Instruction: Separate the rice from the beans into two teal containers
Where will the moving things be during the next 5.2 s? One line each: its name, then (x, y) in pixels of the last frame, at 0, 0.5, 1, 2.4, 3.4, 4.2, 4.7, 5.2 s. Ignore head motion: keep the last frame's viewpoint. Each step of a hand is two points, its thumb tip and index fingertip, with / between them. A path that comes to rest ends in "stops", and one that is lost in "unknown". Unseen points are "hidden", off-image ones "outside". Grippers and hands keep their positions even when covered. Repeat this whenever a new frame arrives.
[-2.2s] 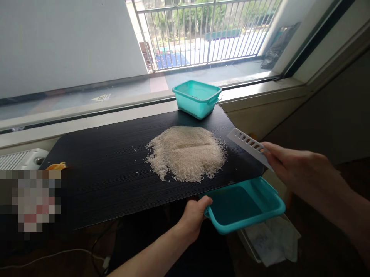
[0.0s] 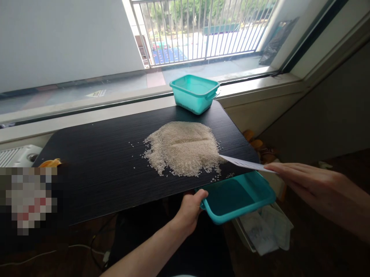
teal plastic container: (237, 197) (238, 200) (233, 201) (229, 200) (229, 200) stops
white slotted plastic scraper: (246, 164) (257, 182) (242, 181) (254, 185) (245, 183) (237, 148) (246, 193) (235, 143)
left hand: (208, 191)/(207, 190) (208, 193)/(208, 192) (203, 194)/(204, 194) (201, 193)/(200, 192) (201, 193)/(200, 192) (201, 193)/(199, 192) stops
right hand: (285, 179)/(267, 169) (305, 205)/(282, 184) (288, 196)/(264, 182) (307, 208)/(279, 189) (292, 203)/(265, 186) (262, 157)/(252, 151) (297, 211)/(273, 196) (260, 157)/(250, 150)

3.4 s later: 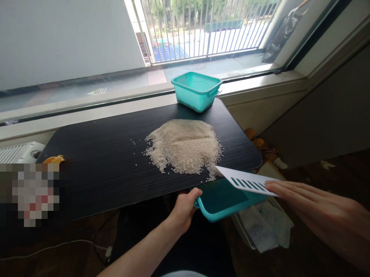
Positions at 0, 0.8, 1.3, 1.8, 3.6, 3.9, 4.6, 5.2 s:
teal plastic container: (230, 198) (231, 196) (228, 197) (228, 196) (226, 197) (225, 197) (224, 196) (222, 199)
white slotted plastic scraper: (247, 181) (239, 145) (248, 190) (237, 141) (248, 143) (238, 147) (236, 166) (235, 184)
left hand: (202, 190)/(202, 189) (202, 190)/(201, 190) (201, 191)/(200, 190) (199, 190)/(199, 189) (197, 192)/(196, 189) (197, 191)/(197, 190) (196, 192)/(195, 192) (195, 191)/(193, 187)
right hand: (295, 201)/(268, 184) (264, 154)/(254, 149) (300, 208)/(277, 193) (263, 154)/(253, 148) (271, 154)/(260, 147) (260, 158)/(251, 151) unknown

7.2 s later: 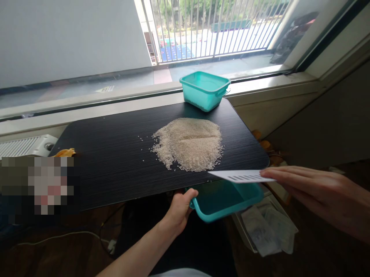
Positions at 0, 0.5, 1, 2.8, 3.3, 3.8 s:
teal plastic container: (225, 199) (226, 198) (225, 201) (215, 206) (184, 215) (185, 203)
white slotted plastic scraper: (242, 176) (246, 153) (247, 188) (241, 196) (186, 175) (104, 127)
left hand: (198, 191)/(198, 188) (198, 191)/(198, 189) (197, 191)/(196, 187) (188, 196)/(184, 199) (161, 199)/(157, 206) (159, 196)/(156, 204)
right hand: (284, 185)/(263, 172) (276, 163)/(263, 156) (295, 202)/(267, 186) (284, 214)/(263, 197) (211, 196)/(206, 177) (114, 120)/(116, 121)

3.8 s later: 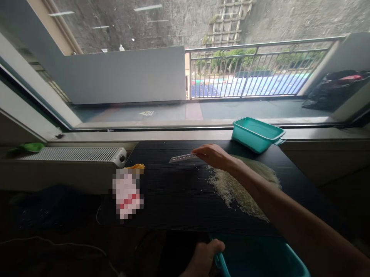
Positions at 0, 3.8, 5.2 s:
teal plastic container: (259, 259) (228, 249) (243, 270)
white slotted plastic scraper: (184, 158) (204, 176) (217, 232)
left hand: (224, 239)/(219, 248) (224, 241)/(220, 236) (213, 233)/(215, 229)
right hand: (195, 154)/(191, 154) (214, 164)/(204, 173) (243, 245)/(226, 235)

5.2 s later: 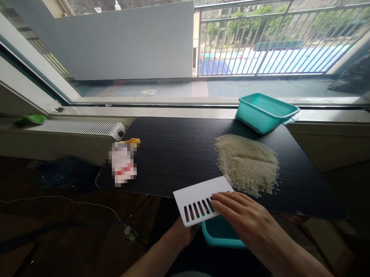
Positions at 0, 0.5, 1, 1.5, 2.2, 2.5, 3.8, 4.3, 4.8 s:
teal plastic container: (224, 233) (226, 235) (228, 237) (221, 223) (219, 224) (245, 237) (243, 234) (252, 233) (284, 241)
white slotted plastic scraper: (202, 200) (205, 223) (205, 219) (186, 206) (203, 231) hidden (248, 222) (274, 198) (342, 193)
right hand: (225, 213)/(211, 204) (235, 244)/(213, 227) (248, 241)/(223, 220) (217, 205)/(199, 200) (228, 226)/(214, 226) unknown

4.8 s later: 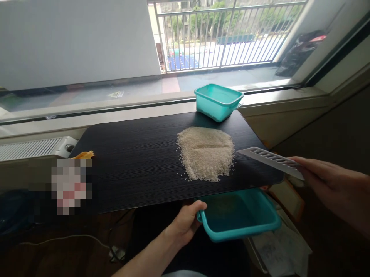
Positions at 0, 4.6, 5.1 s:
teal plastic container: (238, 215) (214, 217) (209, 218)
white slotted plastic scraper: (272, 161) (213, 184) (194, 176)
left hand: (206, 204)/(205, 202) (186, 208)/(187, 203) (180, 209)/(181, 201)
right hand: (297, 170)/(285, 160) (249, 194)/(230, 184) (225, 185)/(209, 177)

